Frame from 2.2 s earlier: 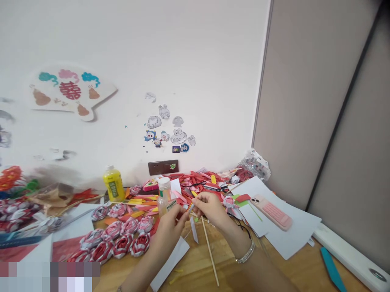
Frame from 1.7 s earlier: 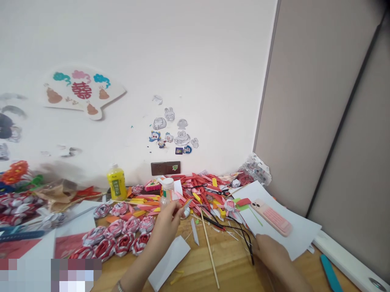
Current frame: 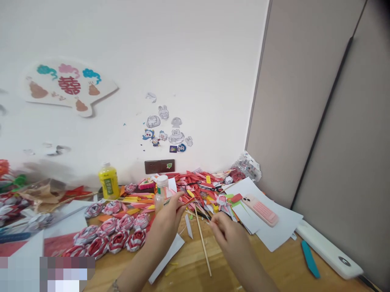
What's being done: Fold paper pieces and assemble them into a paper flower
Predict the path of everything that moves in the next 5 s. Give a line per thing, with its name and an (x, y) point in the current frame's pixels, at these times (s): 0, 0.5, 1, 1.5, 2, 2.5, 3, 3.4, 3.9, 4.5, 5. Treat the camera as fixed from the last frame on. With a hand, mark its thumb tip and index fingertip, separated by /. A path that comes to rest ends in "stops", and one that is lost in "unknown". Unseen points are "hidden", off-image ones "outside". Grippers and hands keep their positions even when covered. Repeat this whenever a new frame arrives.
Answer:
bunch of folded red and white paper strips: (186, 203) (186, 204) (172, 193) (179, 199) (197, 223) (176, 223) (178, 222) (175, 212) (178, 202) (177, 196) (173, 190)
left hand: (183, 206)/(186, 199) (182, 205)/(187, 205) (167, 198)/(174, 191) (176, 200)/(178, 209) (196, 217)/(185, 228) (183, 201)/(178, 214) (183, 204)/(179, 217) (173, 199)/(175, 206) (175, 199)/(172, 214) (173, 197)/(171, 207) (170, 194)/(168, 198)
right hand: (213, 223)/(214, 230) (193, 214)/(190, 216) (196, 232)/(198, 242) (197, 218)/(199, 224) (193, 205)/(201, 207) (181, 235)/(181, 241) (195, 202)/(200, 208) (183, 206)/(181, 215) (182, 217)/(186, 228) (217, 183)/(219, 192) (215, 207)/(214, 204)

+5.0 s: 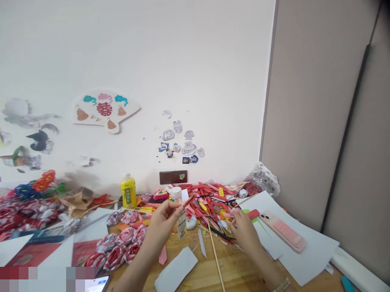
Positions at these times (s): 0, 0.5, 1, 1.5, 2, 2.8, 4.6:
bunch of folded red and white paper strips: (187, 202) (192, 212) (192, 213) (189, 212) (190, 213) (193, 217) (178, 237)
left hand: (185, 206)/(182, 210) (197, 215)/(198, 221) (195, 212)/(195, 221) (192, 213)/(193, 207) (193, 215)/(196, 210) (197, 220)/(199, 224) (182, 236)/(183, 248)
right hand: (230, 222)/(228, 218) (197, 207)/(198, 209) (196, 208)/(197, 204) (195, 207)/(197, 203) (195, 208)/(198, 203) (193, 215)/(197, 209) (192, 248)/(187, 246)

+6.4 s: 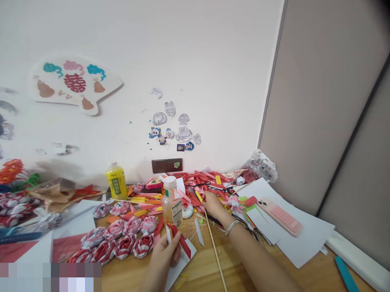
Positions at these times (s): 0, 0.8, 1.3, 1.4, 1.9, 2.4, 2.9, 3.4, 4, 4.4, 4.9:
bunch of folded red and white paper strips: (177, 238) (173, 246) (174, 245) (174, 244) (176, 243) (180, 243) (179, 242) (172, 240) (174, 241) (175, 239) (180, 242)
folded white paper strip: (199, 232) hidden hidden hidden hidden hidden hidden hidden (202, 241) (196, 228) (182, 233)
left hand: (181, 230)/(180, 246) (182, 233)/(177, 251) (185, 235)/(183, 244) (184, 235)/(182, 245) (183, 231)/(185, 249) (188, 236)/(186, 242) (186, 233)/(181, 250) (176, 229)/(176, 245) (179, 229)/(181, 245) (181, 230)/(184, 242) (188, 235)/(184, 251)
right hand: (203, 199)/(201, 200) (191, 243)/(186, 239) (190, 247)/(183, 243) (191, 245)/(186, 245) (191, 240)/(187, 241) (186, 238)/(181, 243) (186, 239)/(183, 244) (186, 234)/(188, 234) (203, 231)/(204, 235) (195, 225)/(195, 226) (189, 237)/(186, 245)

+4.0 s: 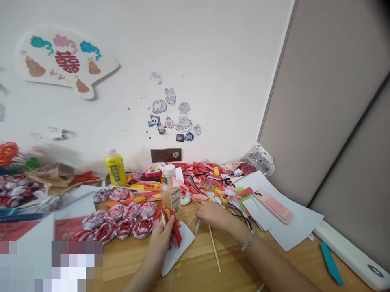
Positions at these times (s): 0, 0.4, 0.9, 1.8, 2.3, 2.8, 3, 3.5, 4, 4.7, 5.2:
folded white paper strip: (198, 226) (193, 214) (180, 218) hidden hidden hidden hidden hidden hidden hidden hidden
folded white paper strip: hidden hidden hidden hidden (208, 187) (175, 214) (178, 214) (181, 223) (183, 215) (181, 215) hidden
left hand: (177, 215)/(179, 228) (179, 215)/(181, 226) (185, 220)/(181, 234) (185, 218)/(184, 233) (183, 217)/(183, 231) (183, 217)/(178, 228) (183, 217)/(180, 221) (187, 223)/(185, 227) (183, 218)/(182, 220) (183, 217)/(181, 225) (185, 219)/(183, 228)
right hand: (200, 217)/(200, 220) (192, 211)/(192, 212) (186, 222)/(183, 228) (214, 197)/(215, 197) (210, 196)/(208, 199) (185, 218)/(182, 222) (184, 217)/(179, 216) (183, 225)/(188, 229) (188, 216)/(191, 216) (190, 214)/(187, 218) (186, 221)/(182, 229)

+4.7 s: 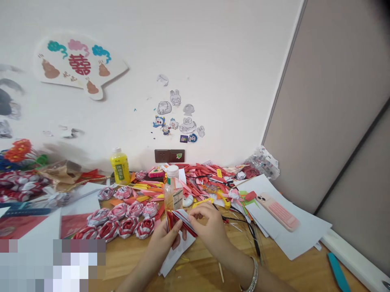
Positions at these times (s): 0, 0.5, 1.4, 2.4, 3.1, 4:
bunch of folded red and white paper strips: (177, 221) (176, 223) (168, 224) (167, 219) (164, 222) (170, 224)
left hand: (185, 219)/(183, 227) (188, 221)/(185, 230) (176, 212)/(180, 207) unknown
right hand: (192, 216)/(189, 220) (188, 222)/(184, 230) (190, 220)/(183, 219) (177, 241)/(167, 235) (174, 241)/(165, 234) (180, 232)/(176, 239)

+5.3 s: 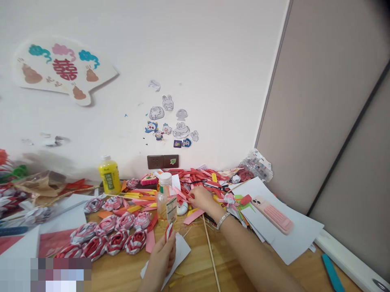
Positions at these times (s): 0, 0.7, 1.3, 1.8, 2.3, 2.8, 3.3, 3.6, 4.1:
folded pink paper strip: hidden (198, 204) (186, 197) (194, 189) (176, 232) (178, 237) hidden hidden hidden
left hand: (181, 228)/(170, 247) (178, 228)/(180, 236) (178, 230)/(174, 250) (176, 232)/(174, 249) (182, 231)/(179, 246) (178, 228)/(175, 243) (178, 228)/(173, 252) (177, 227)/(174, 249) (176, 227)/(175, 249)
right hand: (193, 199)/(193, 199) (204, 211)/(199, 210) (193, 204)/(191, 206) (199, 195)/(196, 192) (185, 239)/(183, 242) (179, 241)/(179, 241) (186, 230)/(186, 231) (199, 201)/(198, 203) (202, 198)/(200, 196)

